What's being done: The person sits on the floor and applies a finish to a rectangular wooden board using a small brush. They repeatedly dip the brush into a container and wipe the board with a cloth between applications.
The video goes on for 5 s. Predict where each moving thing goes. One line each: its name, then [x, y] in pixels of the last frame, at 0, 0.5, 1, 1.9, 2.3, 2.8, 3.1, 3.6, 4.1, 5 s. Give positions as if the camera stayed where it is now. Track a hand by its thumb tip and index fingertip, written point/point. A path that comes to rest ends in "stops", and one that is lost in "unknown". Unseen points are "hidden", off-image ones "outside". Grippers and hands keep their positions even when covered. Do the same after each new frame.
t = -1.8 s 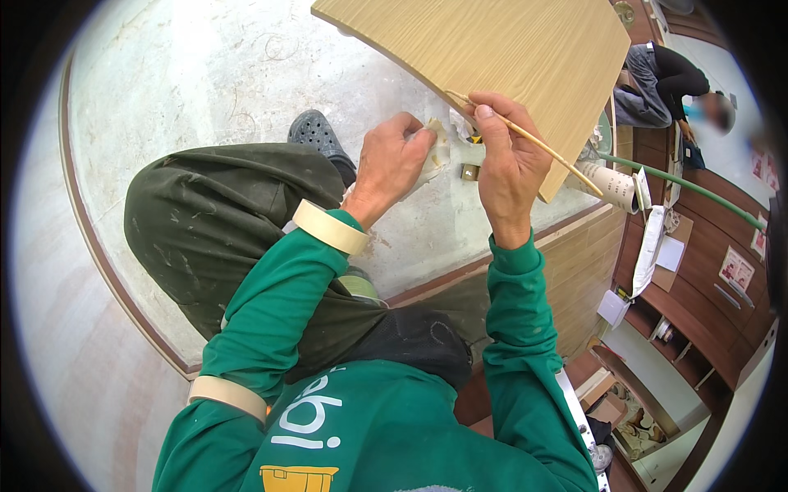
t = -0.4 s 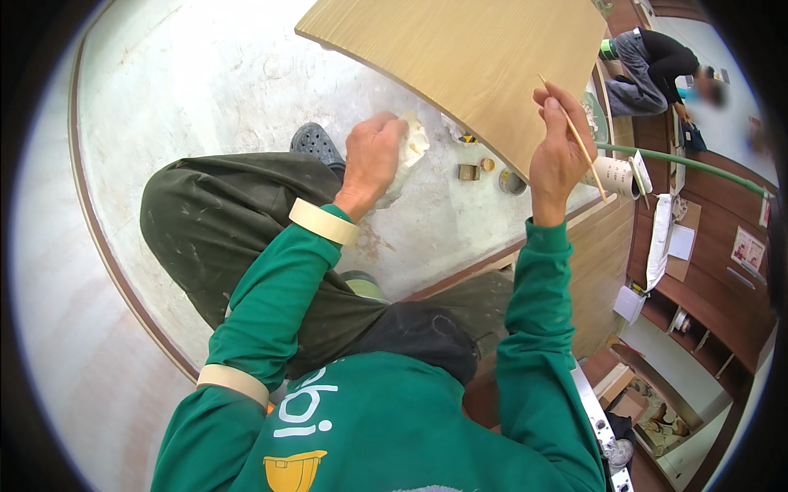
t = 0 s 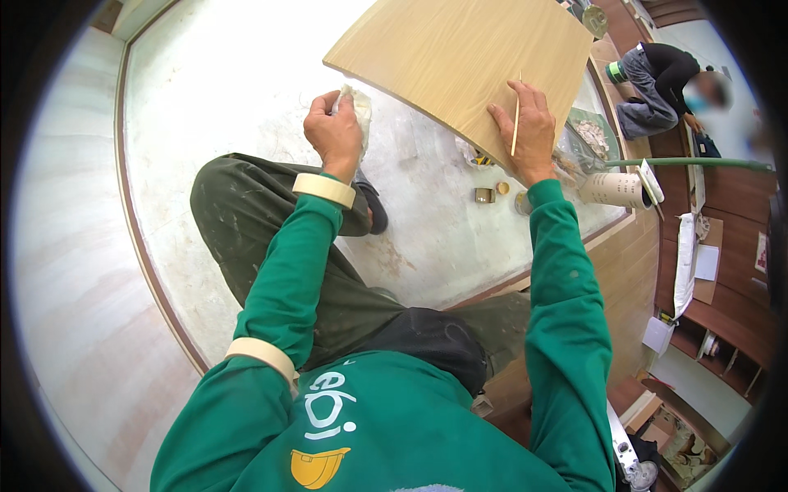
rectangular wooden board: [474, 52] [474, 52] [474, 52] [474, 52] [474, 52] [474, 52] [474, 52] [474, 52] [511, 46] [505, 46]
small thin wooden brush: [516, 117] [515, 122] [516, 124] [511, 123] [507, 119] [497, 119] [537, 127] hidden hidden [516, 210]
stained white cloth: [358, 117] [383, 109] [361, 94] [407, 125] [472, 170] [492, 191] [506, 241] [229, 84] [287, 60] [309, 55]
left hand: [350, 95]/[343, 92] [368, 91]/[366, 87] [345, 77]/[342, 74] [395, 107]/[389, 98] [460, 153]/[458, 140] [509, 196]/[507, 187] [512, 231]/[512, 228] outside/[269, 17] outside/[316, 4] outside/[345, 1]
right hand: [494, 106]/[512, 81] [491, 109]/[517, 83] [492, 110]/[520, 84] [485, 110]/[516, 85] [483, 106]/[515, 80] [474, 107]/[508, 80] [525, 93]/[562, 79] [587, 209]/[580, 194] [526, 157]/[516, 158] [507, 168]/[500, 174]

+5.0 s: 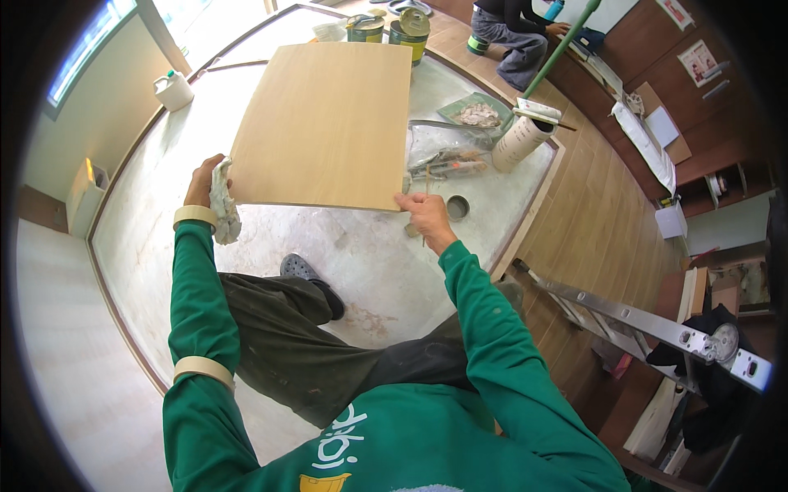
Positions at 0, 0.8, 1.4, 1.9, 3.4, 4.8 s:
rectangular wooden board: [330, 117] [324, 131] [318, 142] [318, 148] [341, 146] [341, 146]
small thin wooden brush: [426, 219] [399, 232] [405, 228] [416, 175] [437, 237] [434, 237]
stained white cloth: [223, 203] [217, 190] [199, 172] [210, 171] [243, 159] [302, 147]
left hand: [217, 155]/[225, 154] [209, 146]/[217, 145] [190, 118]/[192, 122] [206, 115]/[210, 111] [263, 91]/[273, 86] [332, 101]/[325, 115]
right hand: [396, 195]/[398, 202] [367, 222]/[368, 225] [376, 215]/[375, 222] [393, 161]/[396, 172] [420, 227]/[412, 228] [425, 233]/[422, 231]

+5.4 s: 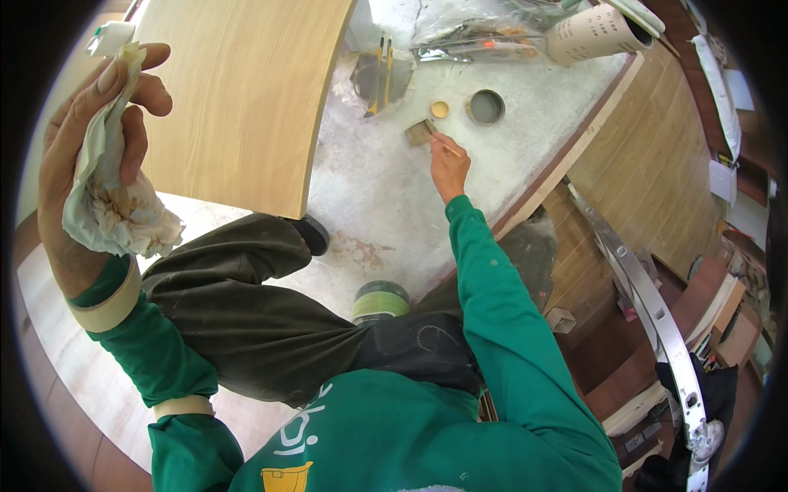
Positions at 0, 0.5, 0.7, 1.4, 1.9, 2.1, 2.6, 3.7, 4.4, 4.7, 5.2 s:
small thin wooden brush: [446, 145] [476, 160] [443, 180] [406, 187] [392, 193] stops
stained white cloth: [113, 175] [142, 152] [159, 139] [174, 161] [174, 169] [179, 167] [181, 171] stops
left hand: [115, 63]/[163, 53] [170, 64]/[195, 50] [197, 64]/[212, 60] [206, 67]/[206, 88] [202, 72]/[207, 88] [193, 61]/[205, 74] [186, 77]/[207, 56] [187, 78]/[209, 56] [195, 74]/[214, 55] [195, 79]/[214, 54] [198, 73]/[215, 56]
right hand: [435, 140]/[435, 135] [467, 148]/[453, 140] [443, 173]/[416, 164] [371, 192]/[354, 191] [349, 200]/[341, 197] stops

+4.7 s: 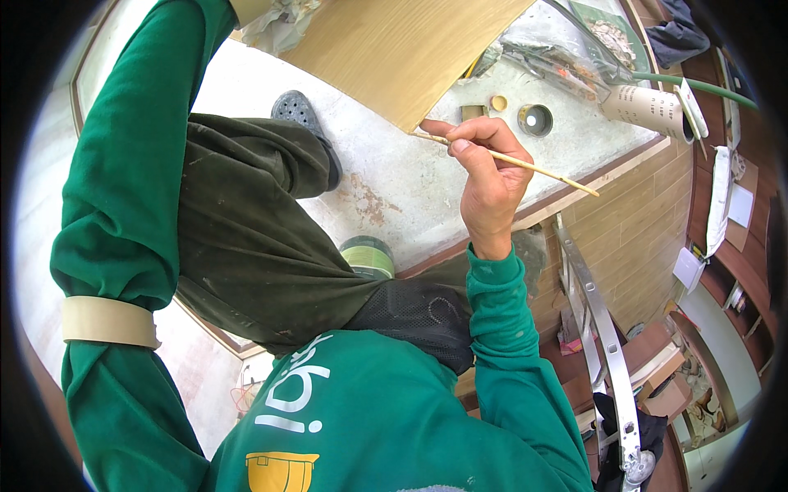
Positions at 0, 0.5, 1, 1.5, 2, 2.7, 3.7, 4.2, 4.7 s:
small thin wooden brush: [506, 159] [509, 156] [514, 150] [520, 143] [525, 136] [529, 126] [541, 135] [532, 132] [529, 129]
stained white cloth: [281, 25] [277, 25] [283, 16] [285, 14] [286, 14] [281, 14] outside stops
right hand: [457, 141]/[453, 135] [461, 137]/[457, 131] [466, 129]/[461, 125] [476, 119]/[469, 117] [482, 114]/[476, 112] [490, 107]/[481, 97] [511, 107]/[504, 87] [507, 106]/[500, 85] [505, 105]/[497, 86]

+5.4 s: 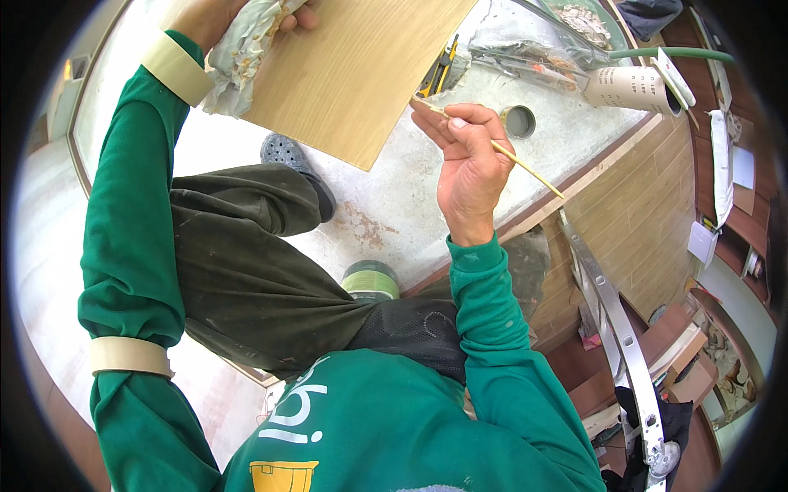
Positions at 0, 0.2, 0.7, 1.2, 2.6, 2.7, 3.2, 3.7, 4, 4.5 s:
small thin wooden brush: [492, 144] [492, 144] [489, 147] [486, 151] [479, 172] [474, 175] [535, 279] [485, 216] [451, 178] [411, 139]
stained white cloth: [244, 55] [244, 55] [243, 55] [241, 56] [247, 55] [244, 56] [193, 146] [410, 257] [408, 230] [366, 187]
left hand: outside/[324, 1] outside/[325, 1] outside/[325, 1] outside/[322, 1] outside/[326, 5] outside/[327, 4] [248, 4]/[255, 68] [410, 214]/[405, 214] [364, 141]/[352, 127] [314, 32]/outside
right hand: [459, 125]/[449, 107] [458, 125]/[448, 108] [454, 127]/[444, 114] [451, 134]/[441, 119] [437, 152]/[430, 141] [434, 160]/[424, 148] [531, 248]/[512, 221] [430, 238]/[415, 211] [421, 182]/[406, 172] [362, 152]/[355, 150]

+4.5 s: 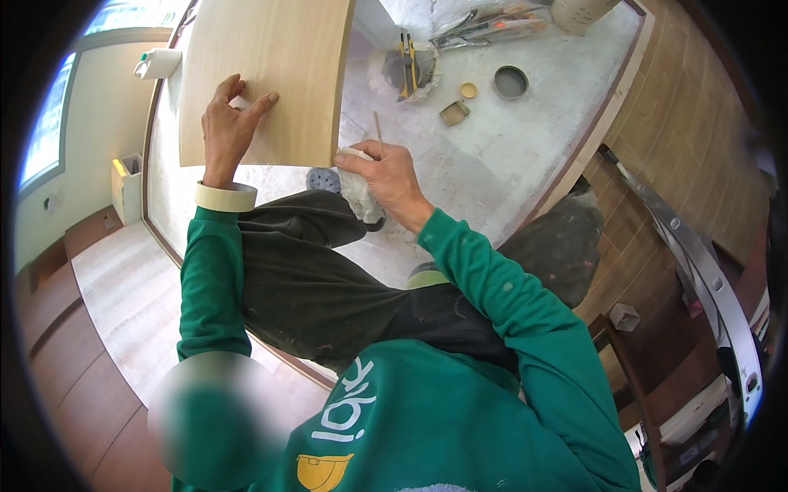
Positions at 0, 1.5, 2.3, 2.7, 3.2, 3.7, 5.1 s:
small thin wooden brush: [379, 135] [383, 143] [390, 105] [385, 154] [376, 193] [497, 200] hidden
stained white cloth: [357, 187] [358, 156] [358, 125] [354, 173] [358, 212] [444, 218] [451, 228]
left hand: [274, 93]/[237, 76] [277, 95]/[238, 78] [277, 97]/[239, 79] [276, 93]/[242, 76] [284, 81]/[245, 71] [339, 92]/[278, 68] [345, 119]/[281, 87]
right hand: [338, 160]/[340, 162] [346, 143]/[352, 140] [347, 105]/[352, 107] [346, 148]/[352, 144] [349, 196]/[351, 188] [445, 195]/[445, 186] [457, 203]/[461, 192]

